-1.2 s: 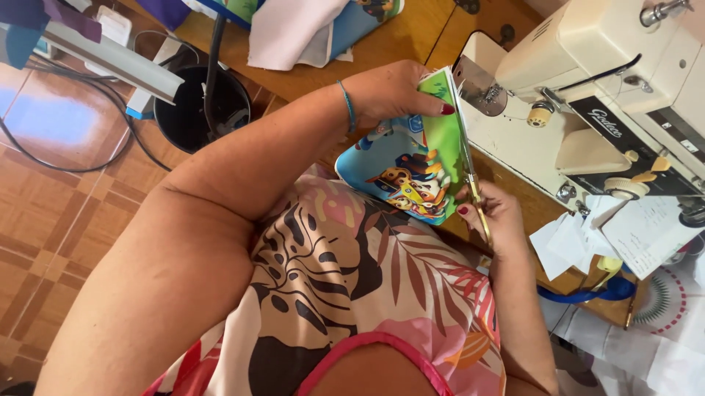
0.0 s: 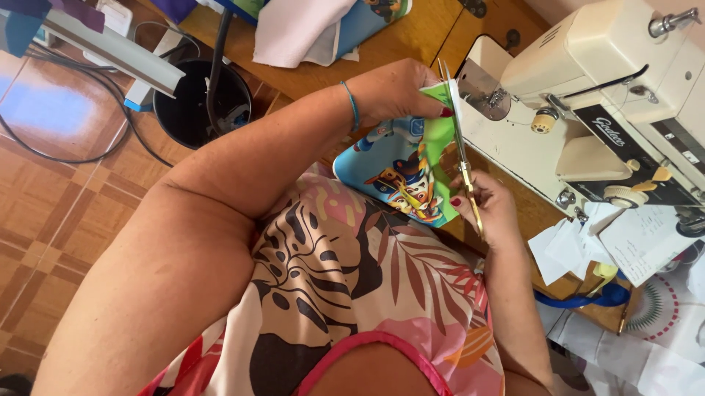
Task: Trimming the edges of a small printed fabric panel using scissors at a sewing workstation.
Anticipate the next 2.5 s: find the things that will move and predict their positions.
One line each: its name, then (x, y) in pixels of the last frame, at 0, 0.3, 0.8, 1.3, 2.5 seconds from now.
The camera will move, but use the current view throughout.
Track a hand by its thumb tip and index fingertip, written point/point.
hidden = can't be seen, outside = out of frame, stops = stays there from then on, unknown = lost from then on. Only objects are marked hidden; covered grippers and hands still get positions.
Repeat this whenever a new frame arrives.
gold-handled scissors: (463, 160) (462, 159) (462, 152) (463, 147) (477, 144)
left hand: (445, 114)/(430, 116) (447, 113)/(436, 118) (452, 119)/(438, 122) (446, 107)/(435, 114) (414, 90)/(395, 103)
right hand: (448, 199)/(453, 189) (449, 196)/(452, 193) (447, 191)/(450, 186) (447, 190)/(451, 180) (459, 181)/(458, 183)

